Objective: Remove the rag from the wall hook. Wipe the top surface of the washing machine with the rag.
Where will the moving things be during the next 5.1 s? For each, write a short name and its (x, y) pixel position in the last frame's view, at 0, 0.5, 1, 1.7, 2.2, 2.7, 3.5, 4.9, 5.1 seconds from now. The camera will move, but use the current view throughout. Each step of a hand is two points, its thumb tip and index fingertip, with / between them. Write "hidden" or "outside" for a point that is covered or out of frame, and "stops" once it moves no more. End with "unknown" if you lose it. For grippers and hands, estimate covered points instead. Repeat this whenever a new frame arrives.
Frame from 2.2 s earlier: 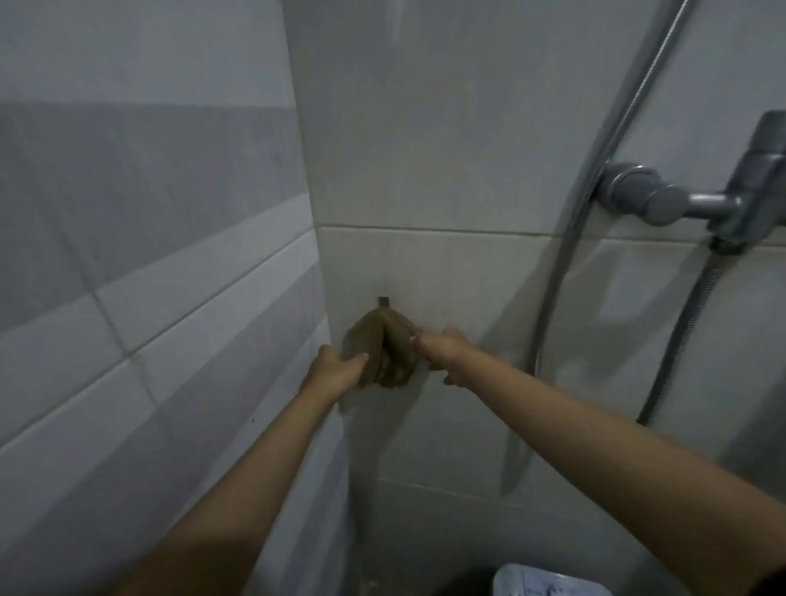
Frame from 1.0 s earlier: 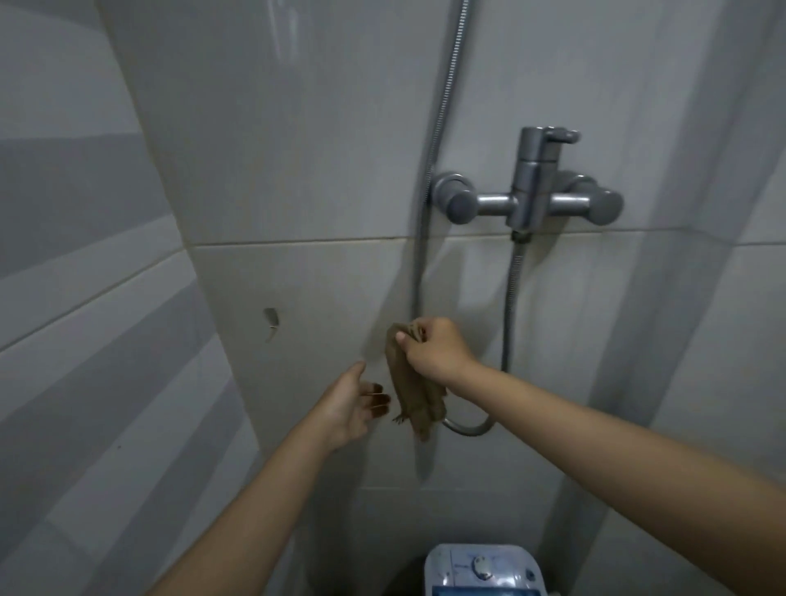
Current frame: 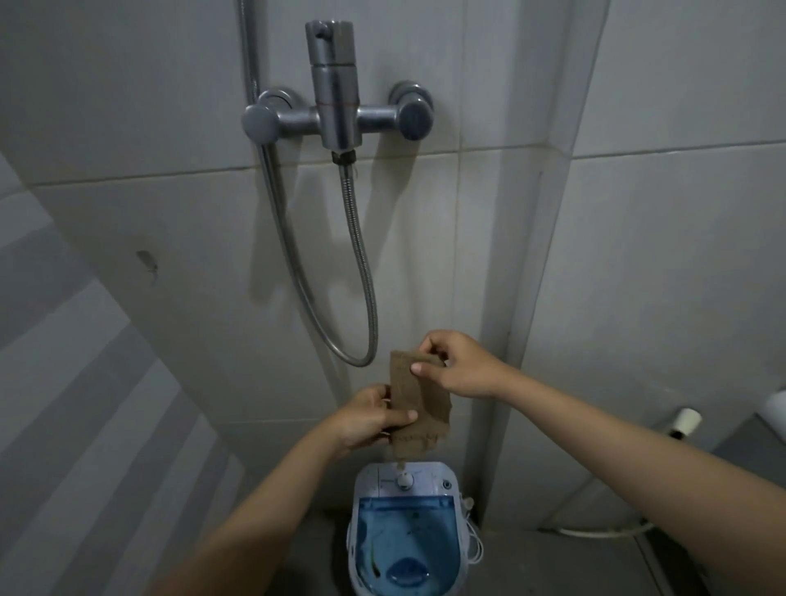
brown rag: (420, 401) (367, 399) (378, 445) (386, 463) (388, 472) (366, 473) (352, 551) (368, 530) (359, 512)
left hand: (414, 416)/(416, 401) (351, 385)/(379, 389) (369, 440)/(376, 428) (379, 463)/(378, 458) (364, 591)/(348, 518) outside/(354, 523) stops
right hand: (408, 366)/(415, 365) (400, 406)/(375, 398) (383, 436)/(384, 433) (383, 471)/(385, 452) (389, 484)/(389, 471) (377, 485)/(368, 466) (368, 556)/(345, 536) (382, 538)/(364, 527) (374, 516)/(357, 500)

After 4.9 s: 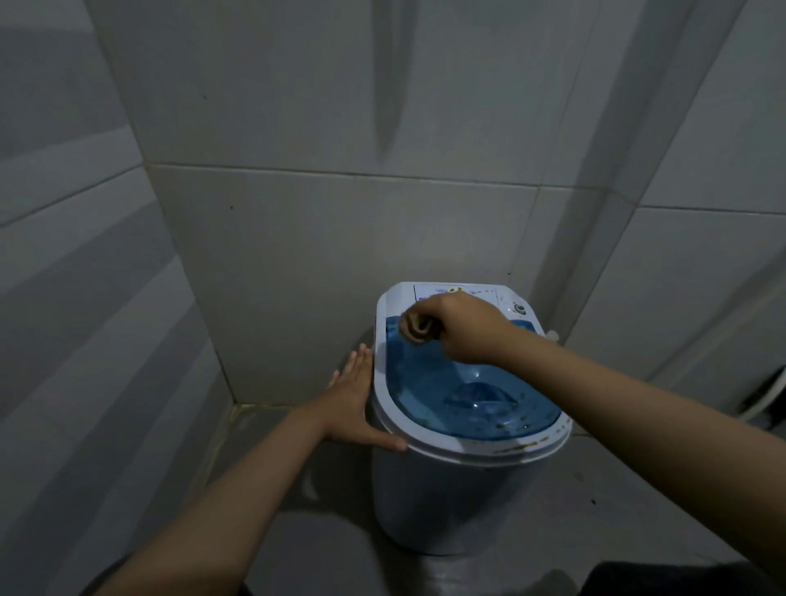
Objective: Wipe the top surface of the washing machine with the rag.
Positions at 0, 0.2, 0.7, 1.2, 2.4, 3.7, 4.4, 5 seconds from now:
brown rag: (419, 326) (393, 319) (387, 357) (412, 402) (537, 309) (555, 375) (504, 419) (430, 409)
left hand: (407, 444)/(378, 343) (406, 444)/(380, 342) (406, 444)/(378, 343) (405, 444)/(376, 344) (436, 432)/(386, 329) (440, 450)/(388, 337) (439, 452)/(387, 337) (426, 460)/(390, 340)
right hand: (445, 334)/(411, 324) (421, 320)/(390, 303) (412, 360)/(380, 328) (436, 413)/(392, 396) (557, 327)/(530, 310) (567, 397)/(543, 367) (524, 459)/(522, 415) (436, 421)/(426, 416)

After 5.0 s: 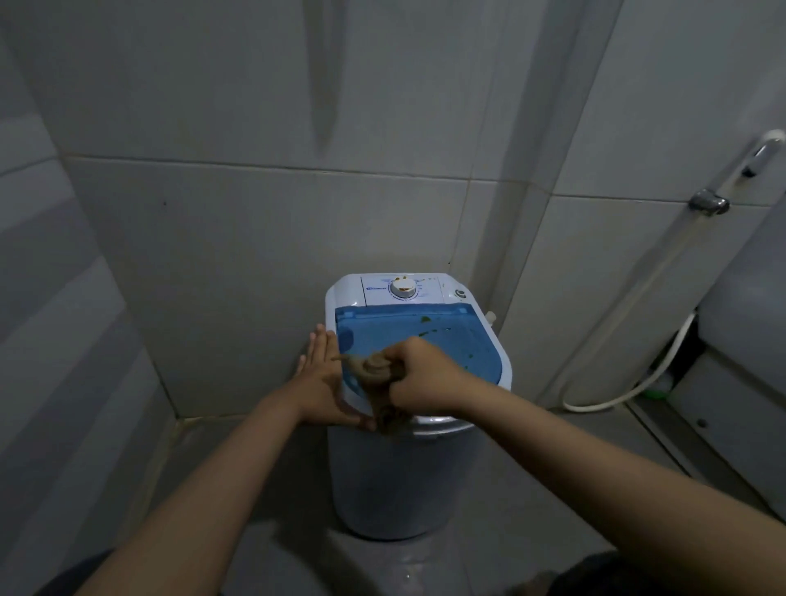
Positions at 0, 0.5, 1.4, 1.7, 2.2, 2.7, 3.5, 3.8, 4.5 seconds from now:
brown rag: (381, 382) (373, 403) (356, 260) (351, 287) (375, 311) (387, 280) (402, 301) (429, 295) (392, 275)
left hand: (380, 432)/(340, 328) (381, 428)/(332, 328) (390, 418)/(339, 320) (389, 420)/(338, 321) (389, 419)/(341, 321) (388, 419)/(338, 322) (391, 419)/(338, 320) (395, 421)/(340, 322) (388, 420)/(338, 319)
right hand: (387, 393)/(377, 389) (400, 406)/(361, 387) (384, 275)/(365, 259) (372, 294)/(352, 277) (404, 311)/(377, 306) (400, 290)/(390, 275) (421, 324)/(406, 298) (453, 300)/(430, 294) (410, 280)/(396, 271)

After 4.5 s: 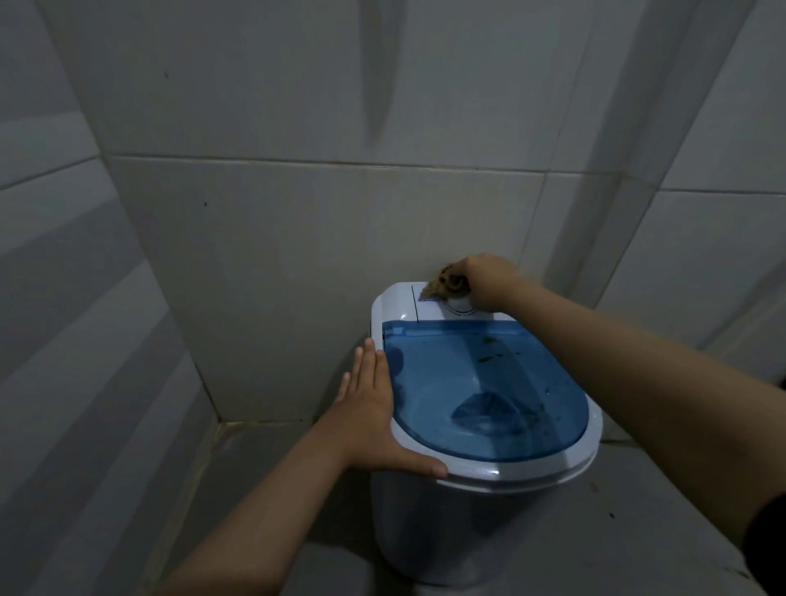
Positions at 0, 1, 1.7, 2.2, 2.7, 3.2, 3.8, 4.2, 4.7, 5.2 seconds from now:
brown rag: (447, 284) (517, 324) (505, 286) (540, 325) (560, 378) (528, 437) (469, 317) (480, 366) (504, 319) (517, 368)
right hand: (469, 291)/(452, 279) (547, 325)/(515, 322) (528, 305)/(503, 275) (564, 347)/(534, 316) (595, 404)/(553, 361) (560, 466)/(521, 438) (501, 335)/(485, 303) (517, 380)/(473, 335) (543, 341)/(506, 320) (556, 394)/(513, 344)

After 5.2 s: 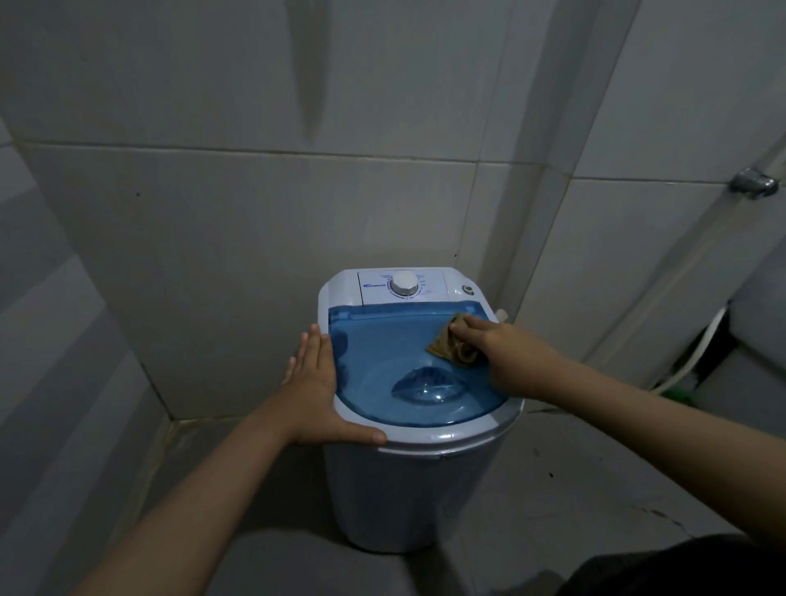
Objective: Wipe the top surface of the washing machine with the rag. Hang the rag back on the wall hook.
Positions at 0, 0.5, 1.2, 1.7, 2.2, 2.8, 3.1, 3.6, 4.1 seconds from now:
brown rag: (453, 343) (434, 384) (344, 320) (383, 396) (419, 361) (378, 223) (362, 52) outside hidden
left hand: (387, 440)/(333, 322) (386, 439)/(332, 323) (386, 439)/(328, 325) (387, 439)/(326, 322) (418, 405)/(372, 324) (371, 210)/(369, 216) (359, 34)/(367, 78) unknown
right hand: (487, 364)/(450, 322) (471, 402)/(455, 400) (374, 335)/(349, 315) (410, 410)/(358, 400) (454, 353)/(417, 353) (396, 215)/(390, 211) (389, 31)/(375, 17) outside unknown

